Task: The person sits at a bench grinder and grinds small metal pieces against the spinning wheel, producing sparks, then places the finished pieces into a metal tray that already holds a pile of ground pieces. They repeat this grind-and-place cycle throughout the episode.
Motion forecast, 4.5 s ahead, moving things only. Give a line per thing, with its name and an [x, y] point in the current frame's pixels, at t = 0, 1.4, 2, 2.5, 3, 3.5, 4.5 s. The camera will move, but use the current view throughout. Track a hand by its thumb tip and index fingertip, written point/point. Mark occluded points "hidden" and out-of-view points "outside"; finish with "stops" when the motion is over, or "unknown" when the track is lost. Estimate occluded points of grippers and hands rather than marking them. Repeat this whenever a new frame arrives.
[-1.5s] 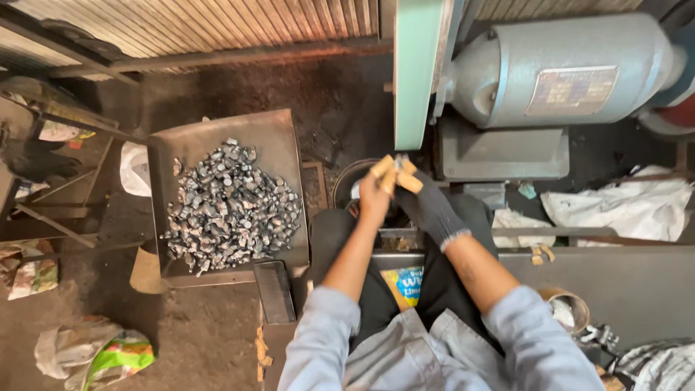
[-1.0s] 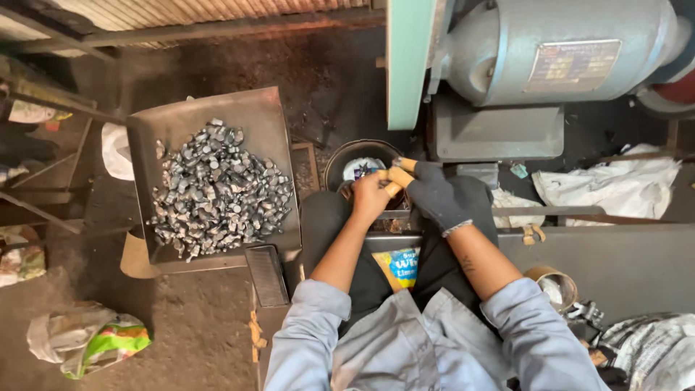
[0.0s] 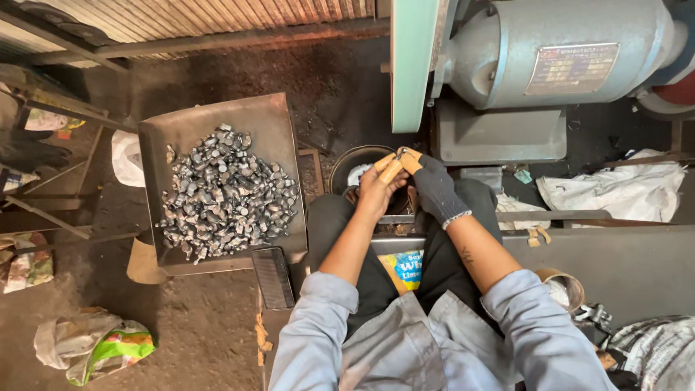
small shiny metal piece: hidden [406, 183] [400, 146] [415, 161] [376, 143] [401, 143] [405, 159]
left hand: [398, 162]/[401, 154] [408, 196]/[413, 194] [399, 154]/[407, 158] [414, 185]/[404, 163] [377, 151]/[379, 142] [415, 159]/[418, 154] [397, 167]/[403, 163]
right hand: [407, 156]/[400, 154] [406, 179]/[393, 186] [391, 155]/[391, 159] [414, 167]/[409, 167] [381, 184]/[385, 145] [399, 150]/[398, 161] [408, 159]/[402, 155]

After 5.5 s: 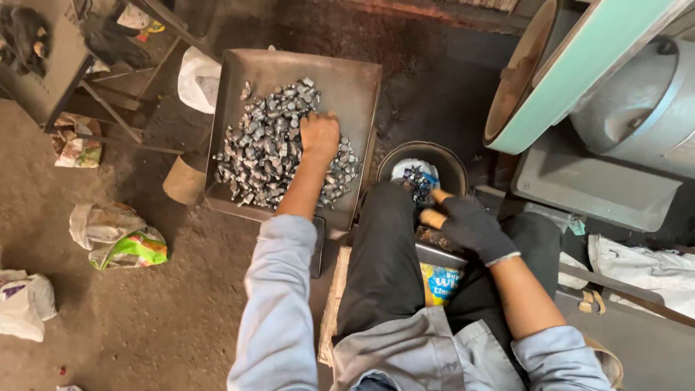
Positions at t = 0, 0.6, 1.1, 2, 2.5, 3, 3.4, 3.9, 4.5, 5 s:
small shiny metal piece: hidden [479, 198] [487, 155] [484, 168] [472, 171] [475, 151] [489, 161] [476, 143] hidden hidden
left hand: [331, 123]/[330, 118] [456, 195]/[452, 179] [482, 158]/[490, 159] [479, 180]/[477, 159] [468, 192]/[466, 186] [483, 171]/[482, 173] [477, 178]/[480, 166] [474, 128]/[476, 121] [331, 123]/[334, 120] [478, 219]/[478, 225]
right hand: [427, 216]/[436, 192] [465, 207]/[469, 194] [474, 169]/[473, 160] [488, 175]/[479, 166] [473, 183]/[475, 170] [482, 157]/[474, 162] [484, 165]/[481, 165] [474, 161]/[469, 137] [423, 222]/[432, 195] [482, 210]/[467, 207]

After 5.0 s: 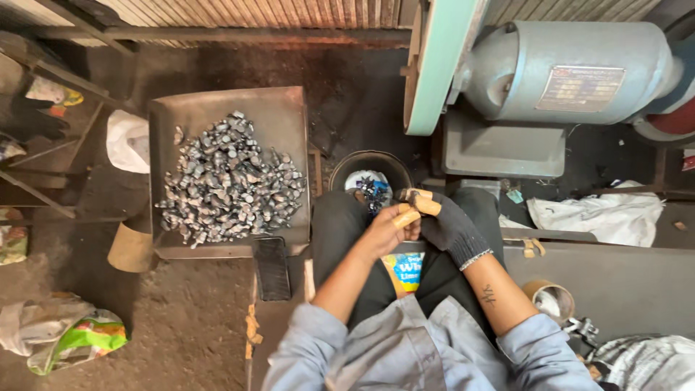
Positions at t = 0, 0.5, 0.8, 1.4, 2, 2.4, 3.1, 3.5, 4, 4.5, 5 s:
small shiny metal piece: [412, 197] [410, 149] [405, 183] [395, 141] [404, 145] [412, 151] [397, 142] hidden hidden hidden hidden
small shiny metal piece: hidden hidden hidden hidden hidden hidden hidden hidden [404, 183] [407, 149] [407, 182]
left hand: [418, 207]/[421, 213] [404, 156]/[406, 157] [403, 193]/[402, 191] [388, 142]/[389, 135] [419, 164]/[419, 158] [413, 170]/[411, 162] [392, 131]/[394, 129] [279, 151]/[267, 137] [401, 198]/[404, 187] [401, 152]/[407, 150] [400, 193]/[400, 191]
right hand: [416, 195]/[404, 197] [399, 154]/[400, 160] [416, 194]/[422, 170] [393, 151]/[384, 142] [408, 152]/[406, 152] [407, 154]/[414, 148] [393, 160]/[385, 138] [369, 204]/[374, 178] [406, 180]/[399, 176] [400, 158]/[400, 161] [411, 186]/[414, 166]

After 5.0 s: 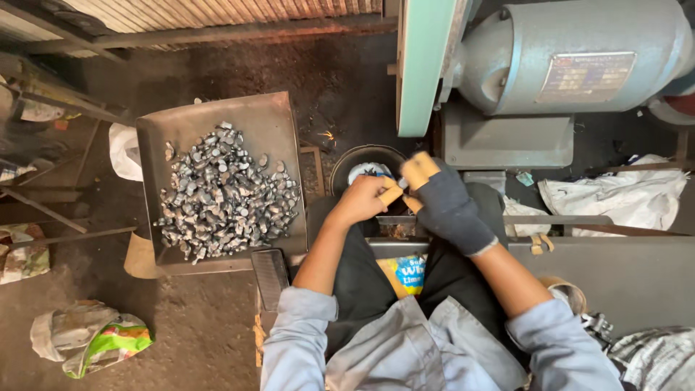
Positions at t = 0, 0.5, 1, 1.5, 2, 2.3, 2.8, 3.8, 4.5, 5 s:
small shiny metal piece: [403, 184] [396, 139] [399, 177] [404, 146] [402, 151] [392, 141] hidden hidden hidden hidden
small shiny metal piece: hidden hidden hidden hidden hidden hidden hidden [407, 144] [419, 165] [378, 143]
left hand: [397, 193]/[398, 191] [391, 147]/[390, 137] [415, 188]/[416, 185] [411, 166]/[408, 161] [396, 157]/[396, 149] [383, 128]/[387, 121] [268, 148]/[260, 140] [407, 147]/[412, 147] [416, 191]/[407, 170] [381, 153]/[382, 145]
right hand: [405, 190]/[408, 169] [396, 158]/[386, 148] [404, 178]/[403, 171] [404, 149]/[402, 146] [408, 153]/[398, 152] [387, 157]/[380, 145] [368, 222]/[373, 193] [398, 155]/[398, 156] [412, 175]/[412, 169] [382, 185]/[387, 147]

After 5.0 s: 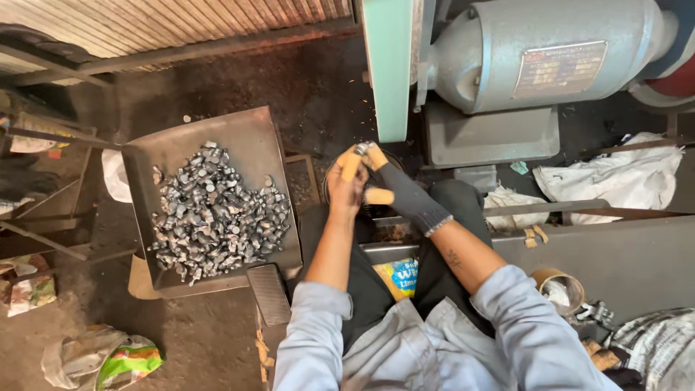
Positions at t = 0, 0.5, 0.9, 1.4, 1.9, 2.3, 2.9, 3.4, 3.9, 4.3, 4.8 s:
small shiny metal piece: [362, 149] [388, 144] [395, 151] [380, 143] hidden hidden hidden hidden hidden hidden hidden
small shiny metal piece: hidden hidden hidden hidden hidden [357, 175] [392, 146] [393, 178] [385, 148] [378, 157] [387, 145]
left hand: [366, 158]/[367, 150] [402, 159]/[402, 157] [398, 165]/[393, 158] [373, 138]/[371, 130] [285, 166]/[266, 163] [350, 175]/[337, 160] [390, 155]/[399, 151] [392, 191]/[392, 191] [387, 157]/[380, 143] [384, 174]/[380, 165] [401, 160]/[402, 160]
right hand: [369, 191]/[370, 153] [386, 152]/[384, 161] [386, 158]/[398, 147] [382, 154]/[372, 148] [365, 198]/[373, 172] [368, 188]/[355, 181] [383, 164]/[383, 160] [393, 204]/[393, 175] [392, 159]/[381, 153] [379, 177]/[378, 153] [387, 150]/[386, 157]

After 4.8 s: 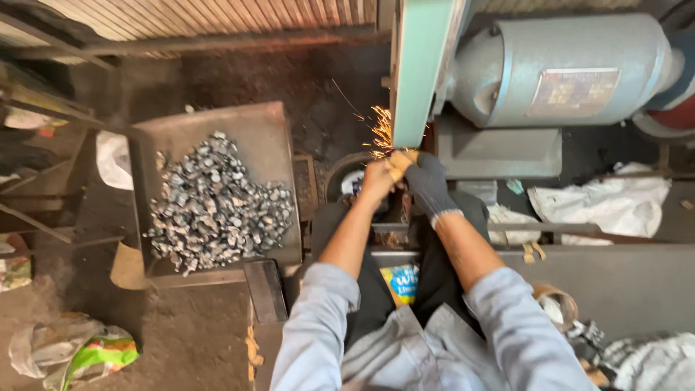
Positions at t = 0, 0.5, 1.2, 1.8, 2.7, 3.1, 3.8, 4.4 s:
small shiny metal piece: [394, 153] [400, 161] [377, 159] hidden hidden hidden hidden hidden
small shiny metal piece: hidden hidden hidden hidden [398, 155] [392, 189] [373, 151] [398, 153]
left hand: [406, 169]/[407, 170] [397, 176]/[399, 162] [354, 159]/[343, 145] [321, 170]/[306, 158] [390, 158]/[396, 155] [392, 205]/[393, 201] [367, 151]/[369, 142] [411, 165]/[412, 164]
right hand: [395, 157]/[393, 164] [400, 167]/[398, 159] [381, 181]/[378, 164] [354, 203]/[356, 194] [387, 160]/[390, 164] [401, 199]/[406, 178] [375, 183]/[373, 158] [397, 156]/[397, 159]

